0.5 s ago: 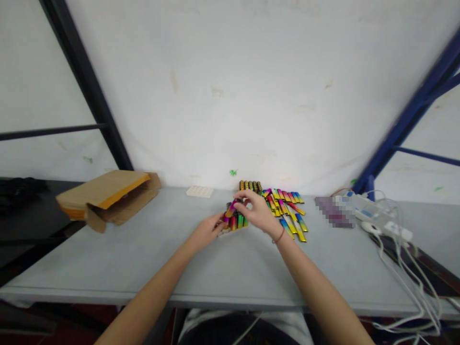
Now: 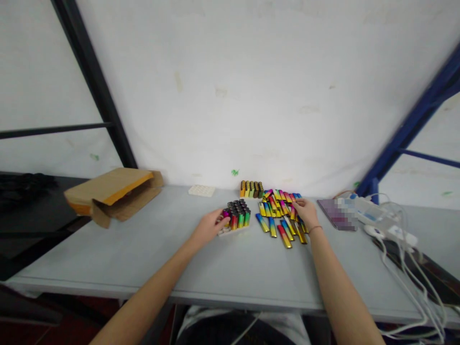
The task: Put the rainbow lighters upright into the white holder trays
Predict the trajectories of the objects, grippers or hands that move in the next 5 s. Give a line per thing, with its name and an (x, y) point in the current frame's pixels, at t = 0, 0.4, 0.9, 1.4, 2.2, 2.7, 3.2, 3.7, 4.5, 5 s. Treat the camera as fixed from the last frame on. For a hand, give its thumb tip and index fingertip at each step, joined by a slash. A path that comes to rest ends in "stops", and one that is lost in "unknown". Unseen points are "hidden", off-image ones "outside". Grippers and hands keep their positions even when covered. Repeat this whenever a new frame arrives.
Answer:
white holder tray: (234, 228) (235, 224) (235, 224) (235, 224) (235, 224) (235, 224) (238, 223) (240, 225) (262, 245) (285, 216)
bunch of rainbow lighters: (238, 214) (242, 214) (242, 214) (242, 214) (242, 214) (242, 214) (242, 211) (241, 214) (260, 231) (284, 204)
magenta rainbow lighter: (226, 215) (236, 194) (265, 194) (249, 199) (255, 205) (255, 205) (256, 205) (257, 205) (257, 205) hidden
left hand: (229, 218)/(224, 222) (241, 197)/(237, 199) (265, 194)/(261, 198) (256, 200)/(248, 202) (257, 205)/(250, 202) (232, 201)/(232, 202) (242, 223)/(239, 203) (240, 233)/(240, 206) (264, 245)/(264, 227) (295, 203)/(289, 219)
right hand: (293, 203)/(293, 202) (277, 201)/(274, 201) (261, 204)/(259, 204) (262, 212)/(261, 213) (253, 215)/(253, 213) (255, 211)/(255, 210) (239, 228)/(245, 195) (235, 231)/(243, 201) (253, 251)/(268, 210) (288, 204)/(287, 203)

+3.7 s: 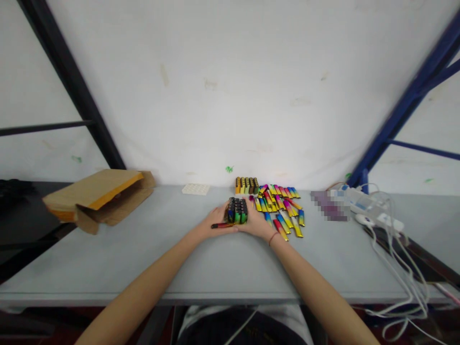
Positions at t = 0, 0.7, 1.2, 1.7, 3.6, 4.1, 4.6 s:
white holder tray: (236, 222) (258, 242) (279, 212) (281, 210) (309, 222) (316, 214) (290, 211)
bunch of rainbow lighters: (237, 211) (257, 228) (280, 199) (279, 196) hidden hidden hidden
left hand: (237, 230)/(235, 204) (261, 241)/(261, 223) (290, 198)/(285, 213) (288, 198)/(281, 191) (293, 216)/(295, 214) (296, 204)/(298, 204) (293, 210)/(292, 214)
right hand: (232, 228)/(238, 198) (250, 248)/(264, 206) (283, 199)/(282, 198) (292, 197)/(287, 206) (311, 201)/(309, 208) (329, 193)/(321, 205) (304, 196)/(301, 207)

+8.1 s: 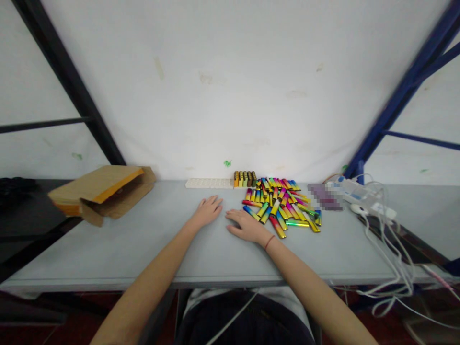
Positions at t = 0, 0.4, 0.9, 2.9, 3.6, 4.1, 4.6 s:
white holder tray: (198, 183) (198, 183) (198, 183) (236, 218) (236, 217) (237, 218) (233, 220)
blue-gold rainbow lighter: (252, 213) (248, 212) (245, 212) hidden (267, 203) (267, 202) (225, 204)
left hand: (220, 207)/(222, 201) (220, 207)/(222, 201) (220, 206)/(222, 200) (229, 231)/(231, 207) (227, 229)/(228, 209) stops
right hand: (228, 228)/(224, 218) (244, 211)/(245, 216) (247, 214)/(248, 213) unknown

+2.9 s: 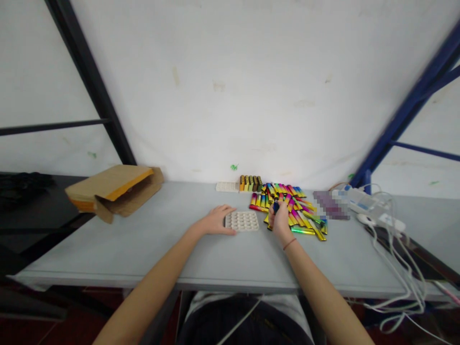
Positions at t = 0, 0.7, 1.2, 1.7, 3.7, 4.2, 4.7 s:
blue-gold rainbow lighter: hidden (274, 208) (274, 207) (233, 207) stops

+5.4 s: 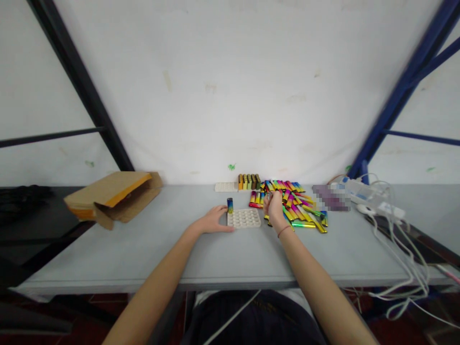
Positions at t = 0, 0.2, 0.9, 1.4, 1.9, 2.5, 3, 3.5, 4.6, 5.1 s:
gold rainbow lighter: (270, 198) (261, 199) (234, 208) (232, 210) stops
red-gold rainbow lighter: (252, 198) (252, 198) (252, 198) (252, 198) (253, 201) (254, 204) (259, 196) (261, 196) (268, 200) (265, 203)
right hand: (272, 187)/(270, 198) (260, 189)/(260, 196) (236, 209)/(236, 203) (235, 210)/(229, 205) (248, 202)/(243, 195) (259, 209)/(257, 208) (257, 198)/(255, 193) (258, 190)/(259, 193) (270, 190)/(267, 200) (267, 191)/(264, 203)

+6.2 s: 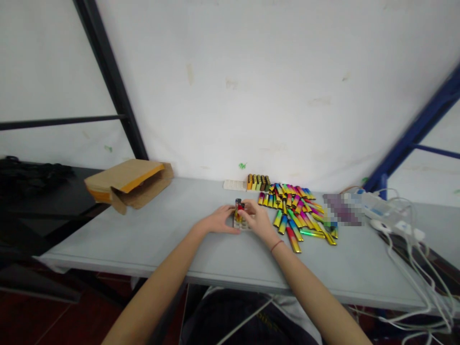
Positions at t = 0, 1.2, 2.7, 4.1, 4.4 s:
right hand: (240, 212)/(240, 204) (258, 200)/(261, 202) (270, 184)/(263, 195) (269, 191)/(266, 202) (268, 193)/(266, 203)

